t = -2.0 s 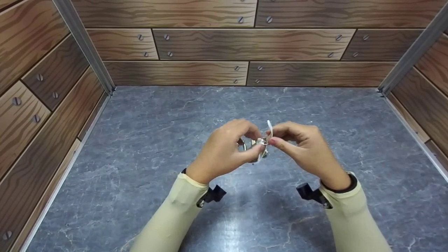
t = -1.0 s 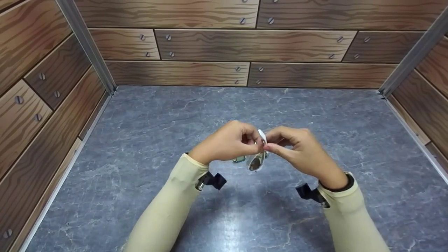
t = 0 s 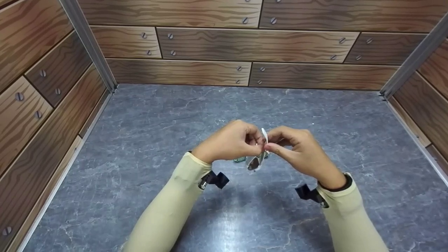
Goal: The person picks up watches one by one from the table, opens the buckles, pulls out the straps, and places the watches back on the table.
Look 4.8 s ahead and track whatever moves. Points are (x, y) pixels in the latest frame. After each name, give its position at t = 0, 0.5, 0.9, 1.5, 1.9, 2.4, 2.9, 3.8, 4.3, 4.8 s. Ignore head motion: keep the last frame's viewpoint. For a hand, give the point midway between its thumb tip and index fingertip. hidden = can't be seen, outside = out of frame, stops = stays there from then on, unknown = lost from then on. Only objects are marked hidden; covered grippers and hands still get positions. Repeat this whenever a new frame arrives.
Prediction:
white wristwatch: (260, 154) (259, 155) (260, 154) (260, 154) (259, 155) (260, 150) (262, 147) (264, 145) (262, 134) (266, 133)
left hand: (265, 152) (266, 151) (266, 149) (268, 149) (265, 149) (263, 146) (268, 148) (272, 149) (271, 141) (271, 140)

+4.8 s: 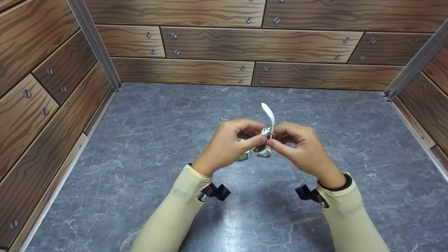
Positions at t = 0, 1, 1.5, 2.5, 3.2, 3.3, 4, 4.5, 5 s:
white wristwatch: (268, 132) (260, 132) (261, 132) (261, 133) (257, 148) (258, 150) (226, 177) (221, 166) (218, 149)
left hand: (273, 138) (268, 135) (267, 134) (262, 130) (256, 129) (257, 132) (233, 128) (224, 136) (219, 140)
right hand: (272, 145) (273, 139) (271, 139) (276, 137) (275, 133) (274, 132) (253, 132) (237, 139) (234, 139)

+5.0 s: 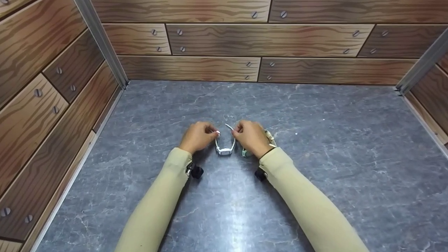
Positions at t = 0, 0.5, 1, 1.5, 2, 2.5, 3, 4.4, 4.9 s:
white wristwatch: (225, 147) (242, 143) (242, 143) (242, 143) (242, 143) (242, 143) (242, 143) hidden hidden
mint green wristwatch: (246, 152) (246, 152) (246, 152) (246, 152) (246, 152) (251, 147) (252, 147) (275, 125) (275, 128)
left hand: (225, 137) (225, 129) (247, 118) (251, 136) (252, 151) (253, 155) (252, 154) (268, 139) (275, 133)
right hand: (241, 136) (253, 130) (293, 130) (296, 136) (291, 143) (290, 146) (290, 147) (286, 127) (285, 132)

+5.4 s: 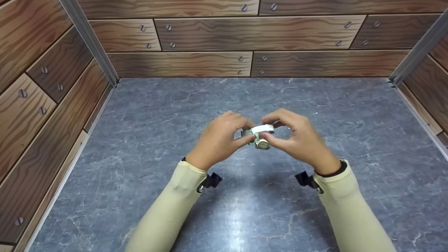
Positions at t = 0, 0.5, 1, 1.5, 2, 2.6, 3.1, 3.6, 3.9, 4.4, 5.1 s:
mint green wristwatch: (259, 131) (258, 133) (258, 134) (258, 135) (259, 135) (259, 136) (256, 133) (255, 134) (252, 138) (253, 141) (251, 145)
right hand: (267, 132) (269, 137) (269, 137) (266, 139) (268, 138) (267, 139) (267, 136) (272, 136) (268, 140) (269, 142) (267, 145)

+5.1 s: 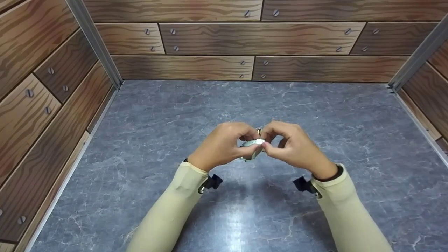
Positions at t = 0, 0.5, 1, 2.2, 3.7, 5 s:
mint green wristwatch: (253, 146) (255, 146) (256, 145) stops
right hand: (268, 147) (272, 151) (271, 144) (274, 138) (271, 137) (268, 140)

